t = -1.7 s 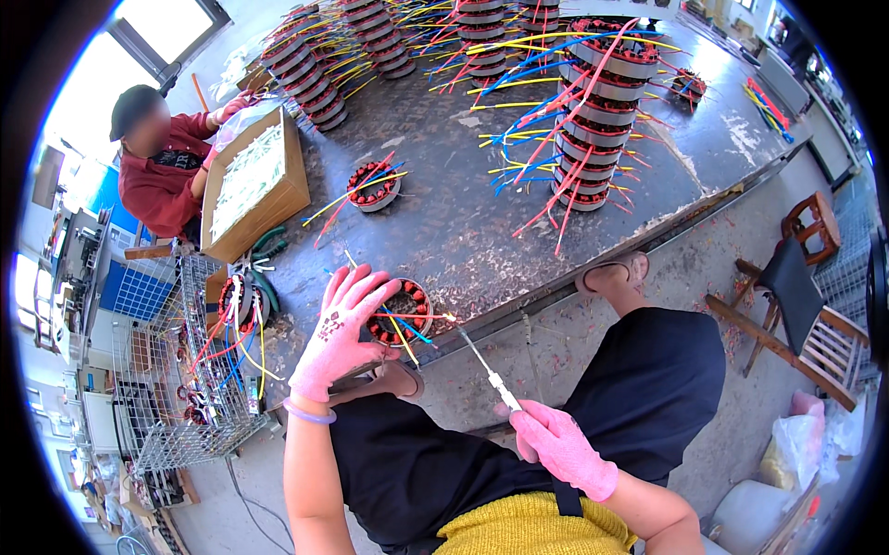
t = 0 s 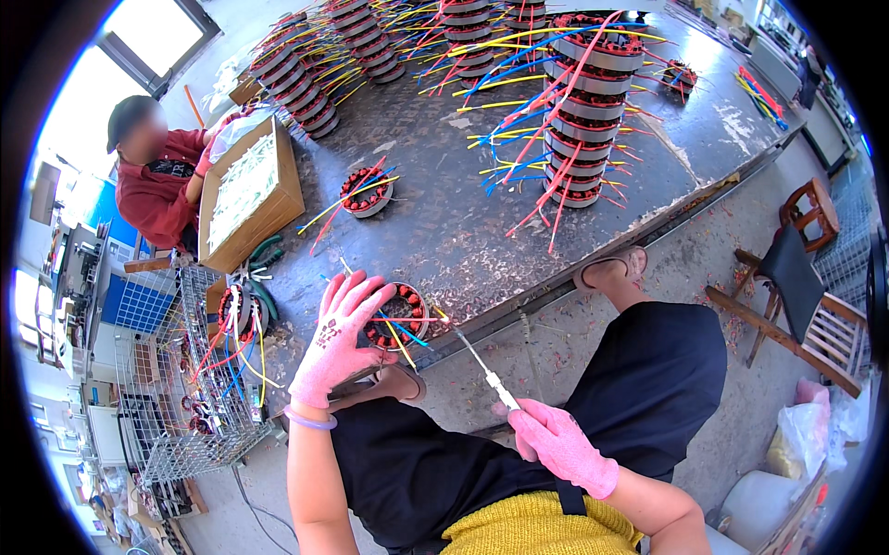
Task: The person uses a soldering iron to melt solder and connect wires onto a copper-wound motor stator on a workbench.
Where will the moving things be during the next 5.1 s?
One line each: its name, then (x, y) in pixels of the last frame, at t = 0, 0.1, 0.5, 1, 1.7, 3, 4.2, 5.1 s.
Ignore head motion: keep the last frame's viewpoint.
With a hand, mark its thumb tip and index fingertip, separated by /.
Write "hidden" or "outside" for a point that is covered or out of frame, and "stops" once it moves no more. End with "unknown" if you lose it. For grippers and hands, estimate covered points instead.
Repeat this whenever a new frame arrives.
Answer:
thin white-handled soldering torch: (496, 383) (496, 383) (501, 381) (573, 366) (626, 343) (647, 328) (516, 388) (505, 395)
round stator with red, yellow and blue leads: hidden (394, 316) (395, 316) (378, 266) (358, 180) hidden (358, 181) (358, 181)
round stator with red, yellow and blue leads: (597, 43) (597, 43) (597, 43) (597, 43) (597, 43) (581, 38) (394, 312) (391, 313)
right hand: (513, 414)/(494, 413) (513, 414)/(494, 413) (518, 413)/(497, 412) (587, 404)/(564, 394) (639, 376)/(632, 410) (651, 374)/(629, 367) (536, 419)/(518, 416) (526, 426)/(510, 422)

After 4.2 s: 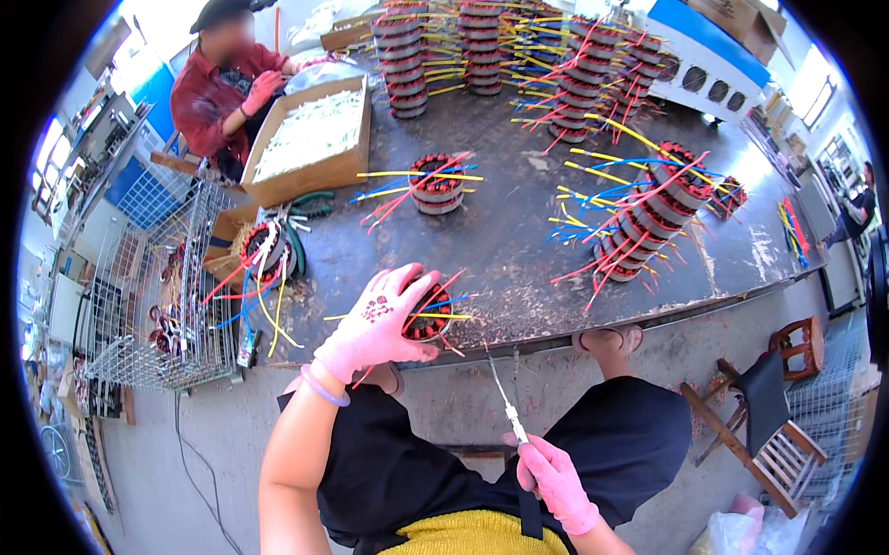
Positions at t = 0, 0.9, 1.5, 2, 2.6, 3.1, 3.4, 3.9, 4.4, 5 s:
thin white-handled soldering torch: (513, 415) (499, 418) (497, 417) (503, 415) (498, 414) (495, 416) stops
right hand: (524, 447)/(504, 441) (511, 451)/(493, 444) (509, 449)/(491, 442) (516, 440)/(517, 463) (511, 446)/(493, 440) (506, 449)/(488, 443) stops

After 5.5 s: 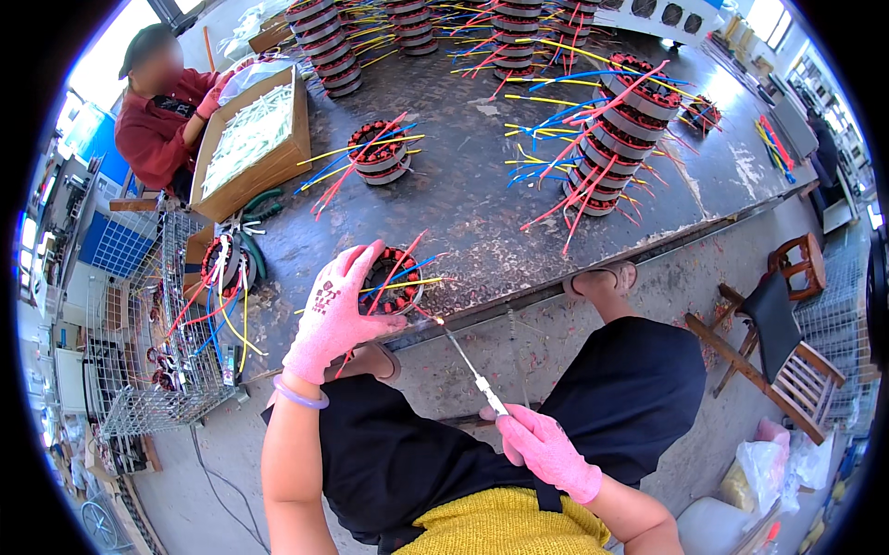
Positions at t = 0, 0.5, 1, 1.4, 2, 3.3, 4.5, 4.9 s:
left hand: (398, 324)/(379, 244) (399, 324)/(379, 243) (398, 323)/(378, 243) (397, 322)/(378, 243) (397, 323)/(378, 242) (396, 332)/(395, 251) stops

